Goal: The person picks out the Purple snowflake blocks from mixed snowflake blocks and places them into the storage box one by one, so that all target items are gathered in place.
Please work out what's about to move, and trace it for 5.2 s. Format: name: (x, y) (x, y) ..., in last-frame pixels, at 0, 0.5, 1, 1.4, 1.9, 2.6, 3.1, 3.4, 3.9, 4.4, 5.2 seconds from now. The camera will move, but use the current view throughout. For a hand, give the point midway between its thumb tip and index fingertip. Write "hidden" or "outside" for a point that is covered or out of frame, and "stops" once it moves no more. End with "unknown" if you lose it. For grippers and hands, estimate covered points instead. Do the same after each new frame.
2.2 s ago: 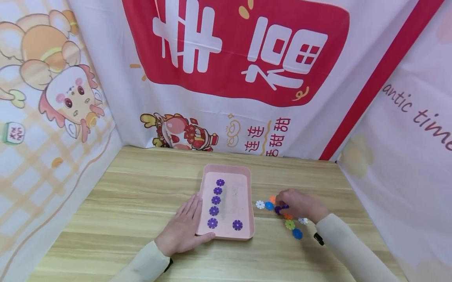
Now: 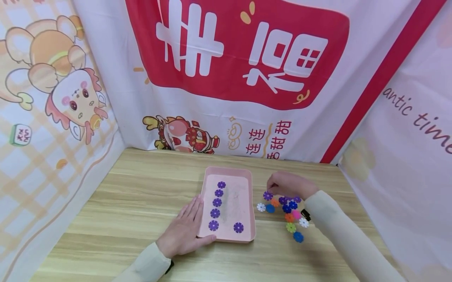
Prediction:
purple snowflake block: (268, 195) (243, 199) (237, 211) (238, 213) stops
right hand: (265, 194) (240, 196) (233, 206) (233, 208) (232, 209) (258, 192) (284, 190) (292, 194) (293, 200) stops

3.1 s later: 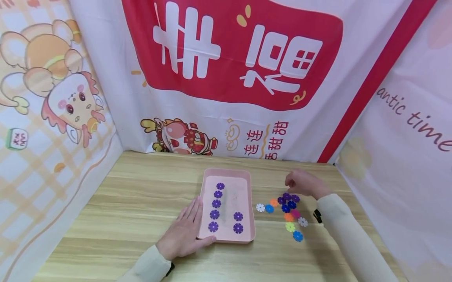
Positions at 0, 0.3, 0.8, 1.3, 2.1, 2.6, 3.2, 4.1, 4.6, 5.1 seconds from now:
purple snowflake block: (295, 199) (295, 199) (295, 198) (295, 198) (295, 200) (275, 196) (248, 197) (239, 203) stops
right hand: (282, 190) (290, 193) (291, 200) (290, 200) (292, 197) (272, 193) (245, 194) (234, 199) (232, 200) (260, 189)

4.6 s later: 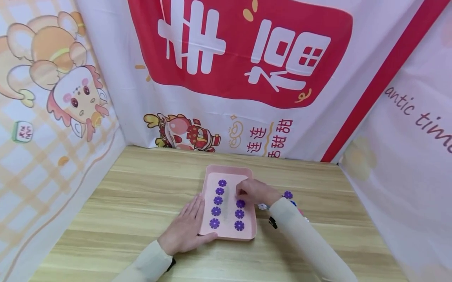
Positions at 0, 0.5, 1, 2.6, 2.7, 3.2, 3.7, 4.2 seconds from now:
purple snowflake block: (283, 199) (283, 199) (283, 198) (268, 183) (263, 180) (242, 183) (240, 191) (240, 193)
right hand: (234, 198) (263, 187) (278, 197) (267, 182) (263, 180) (242, 181) (240, 186) (235, 189)

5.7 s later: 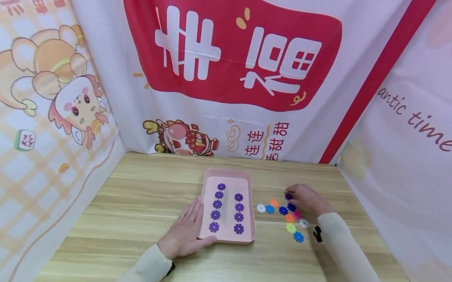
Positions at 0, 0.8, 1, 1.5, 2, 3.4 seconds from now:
purple snowflake block: (289, 197) (289, 199) (289, 200) (276, 189) (251, 182) (237, 188)
right hand: (282, 196) (283, 199) (284, 197) (273, 186) (248, 180) (234, 184)

